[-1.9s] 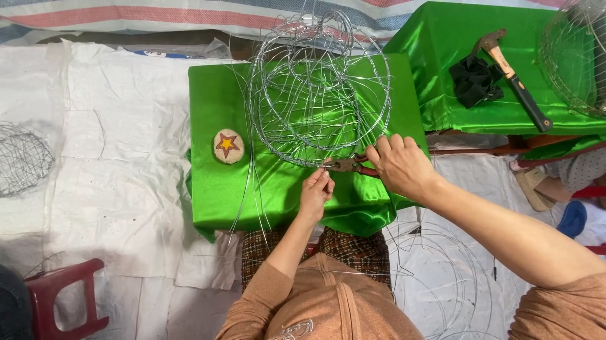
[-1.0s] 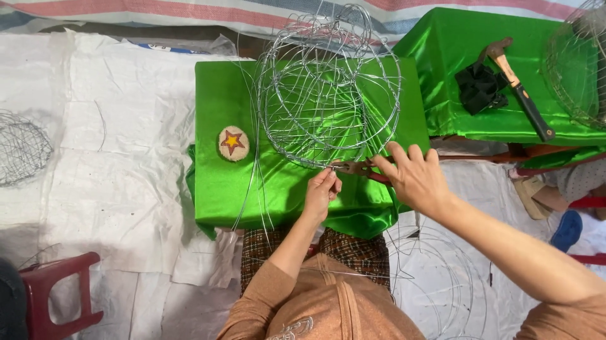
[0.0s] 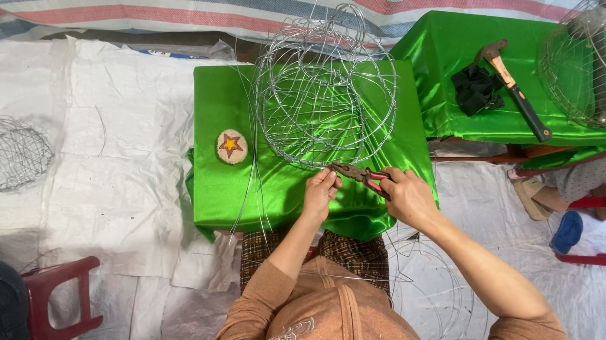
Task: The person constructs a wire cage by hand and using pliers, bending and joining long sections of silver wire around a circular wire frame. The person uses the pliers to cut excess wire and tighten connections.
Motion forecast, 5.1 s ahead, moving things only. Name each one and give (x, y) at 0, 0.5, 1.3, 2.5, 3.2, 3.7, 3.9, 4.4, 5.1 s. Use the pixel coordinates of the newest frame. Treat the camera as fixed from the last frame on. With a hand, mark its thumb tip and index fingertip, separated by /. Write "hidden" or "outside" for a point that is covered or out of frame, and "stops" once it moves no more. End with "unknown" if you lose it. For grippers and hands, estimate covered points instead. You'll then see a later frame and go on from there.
silver wire cage frame: (324, 93) (323, 92) (321, 88) (321, 89) (323, 90) (324, 86) (324, 86) (328, 78) (321, 68)
red-handled pliers: (363, 176) (366, 174) (394, 158) (394, 171) stops
left hand: (333, 173)/(335, 166) (333, 173)/(334, 164) (329, 165)/(333, 156) (328, 164)/(335, 155) (319, 169)/(313, 148) (329, 166)/(320, 153) (330, 166)/(322, 157) (330, 149)/(325, 152) (338, 123)/(332, 128)
right hand: (390, 197)/(385, 188) (395, 197)/(381, 192) (385, 178)/(394, 173) (325, 133)/(330, 133) (321, 128)/(324, 129) (320, 124)/(321, 125) (321, 123)/(322, 124) (330, 89)/(329, 98) (359, 81)/(366, 69)

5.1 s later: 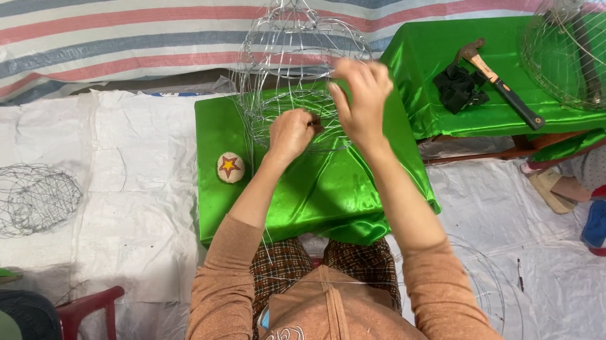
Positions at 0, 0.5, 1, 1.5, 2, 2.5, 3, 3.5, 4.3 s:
silver wire cage frame: (301, 79) (303, 77) (301, 76) (302, 76) (303, 77) (303, 78) (301, 83) (299, 90) (296, 107)
left hand: (323, 126)/(318, 132) (324, 119)/(319, 130) (324, 122)/(320, 135) (323, 118)/(318, 131) (322, 118)/(318, 132) (319, 117)/(319, 133) (312, 136)/(314, 128) (310, 171)/(309, 162) (295, 179)/(302, 179)
right hand: (329, 84)/(335, 73) (307, 163)/(311, 160) (309, 158)/(306, 154) (316, 158)/(315, 152) (326, 160)/(321, 154) (321, 160)/(316, 157) (315, 166)/(319, 152) (312, 171)/(313, 163) (316, 186)/(315, 181)

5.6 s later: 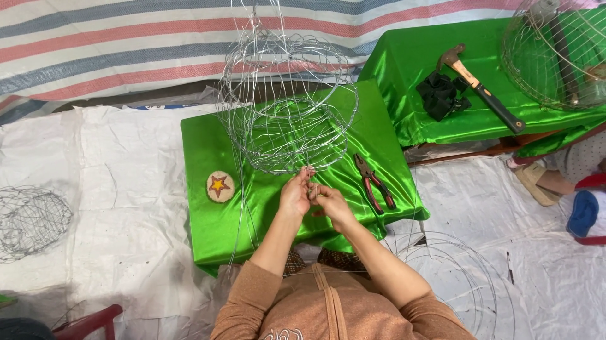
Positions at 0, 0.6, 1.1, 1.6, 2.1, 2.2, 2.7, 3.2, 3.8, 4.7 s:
silver wire cage frame: (288, 100) (290, 102) (292, 104) (292, 107) (290, 109) (289, 109) (297, 108) stops
left hand: (304, 168)/(310, 169) (304, 172)/(308, 170) (308, 175)/(310, 172) (309, 178)/(313, 175) (310, 179)/(315, 175) (311, 179)/(315, 175) (317, 183)/(319, 172) (321, 200)/(323, 193) (325, 180)/(327, 178) (327, 170)/(331, 174)
right hand: (312, 202)/(309, 199) (311, 178)/(310, 176) (320, 166)/(324, 162) (316, 149)/(318, 148) (323, 134)/(323, 135) (323, 132)/(324, 133) (326, 134)/(326, 135) (321, 138)/(321, 139) (323, 134)/(325, 133) (320, 150)/(322, 151)

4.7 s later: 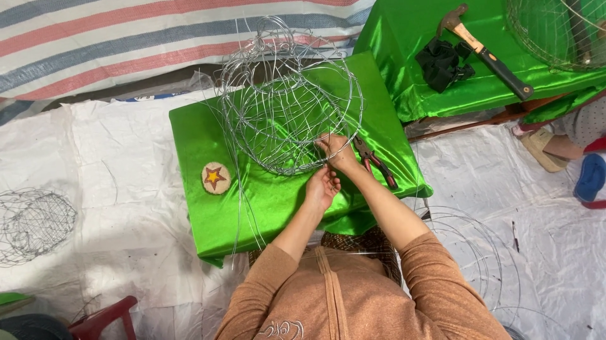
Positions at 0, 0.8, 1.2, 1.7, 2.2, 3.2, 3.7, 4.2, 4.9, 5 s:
silver wire cage frame: (290, 104) (291, 98) (291, 98) (294, 103) (290, 100) (291, 97) (308, 94) (310, 94) (326, 96) (329, 95)
left hand: (325, 166)/(329, 170) (315, 161)/(311, 161) (312, 164)/(308, 163) (313, 171)/(314, 170) (314, 164)/(309, 163) (312, 162)/(312, 161) (309, 158)/(302, 159) (319, 169)/(299, 156) (336, 168)/(308, 162) (338, 170)/(309, 162)
right hand: (316, 146)/(319, 147) (318, 137)/(314, 136) (324, 129)/(322, 141) (323, 123)/(318, 135) (324, 112)/(323, 135) (348, 124)/(341, 149) (366, 146)/(356, 166) (370, 145)/(356, 168) (330, 212)/(333, 221) (330, 218)/(333, 224)

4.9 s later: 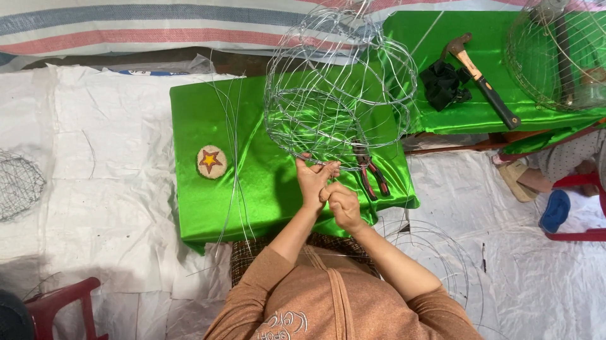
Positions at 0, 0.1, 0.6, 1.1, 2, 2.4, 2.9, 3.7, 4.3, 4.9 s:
left hand: (337, 162)/(310, 153) (339, 164)/(312, 153) (338, 177)/(309, 149) (342, 185)/(312, 148) (341, 188)/(344, 188) (337, 188)/(334, 194) (341, 186)/(337, 190) (331, 173)/(337, 169) (336, 168)/(335, 169) (321, 161)/(314, 157)
right hand: (329, 200)/(329, 210) (329, 206)/(329, 213) (356, 182)/(352, 170) (333, 177)/(342, 168) (328, 181)/(344, 174) (331, 179)/(347, 174) (335, 177)/(351, 169) (340, 172)/(354, 162) (338, 161)/(349, 156) (335, 165)/(344, 160)

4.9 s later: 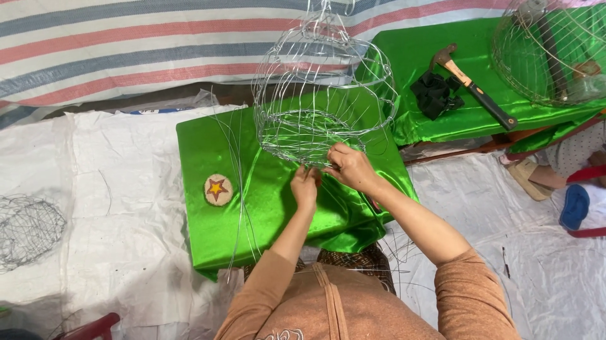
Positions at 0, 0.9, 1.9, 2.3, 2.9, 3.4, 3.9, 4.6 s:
silver wire cage frame: (323, 96) (318, 98) (324, 99) (310, 108) (312, 101) (310, 105) (312, 106) (319, 116)
left hand: (314, 169)/(308, 166) (314, 176)/(320, 176) (302, 155)/(292, 155) (299, 195)/(297, 189) (321, 167)/(314, 163) (306, 170)/(310, 163) (307, 172)/(315, 161) (328, 183)/(326, 178)
right hand: (325, 170)/(333, 164) (317, 181)/(329, 172) (310, 179)/(323, 179) (316, 184)/(329, 179) (315, 183)/(320, 177) (318, 181)/(317, 175) (320, 181)/(319, 172) (340, 196)/(341, 189)

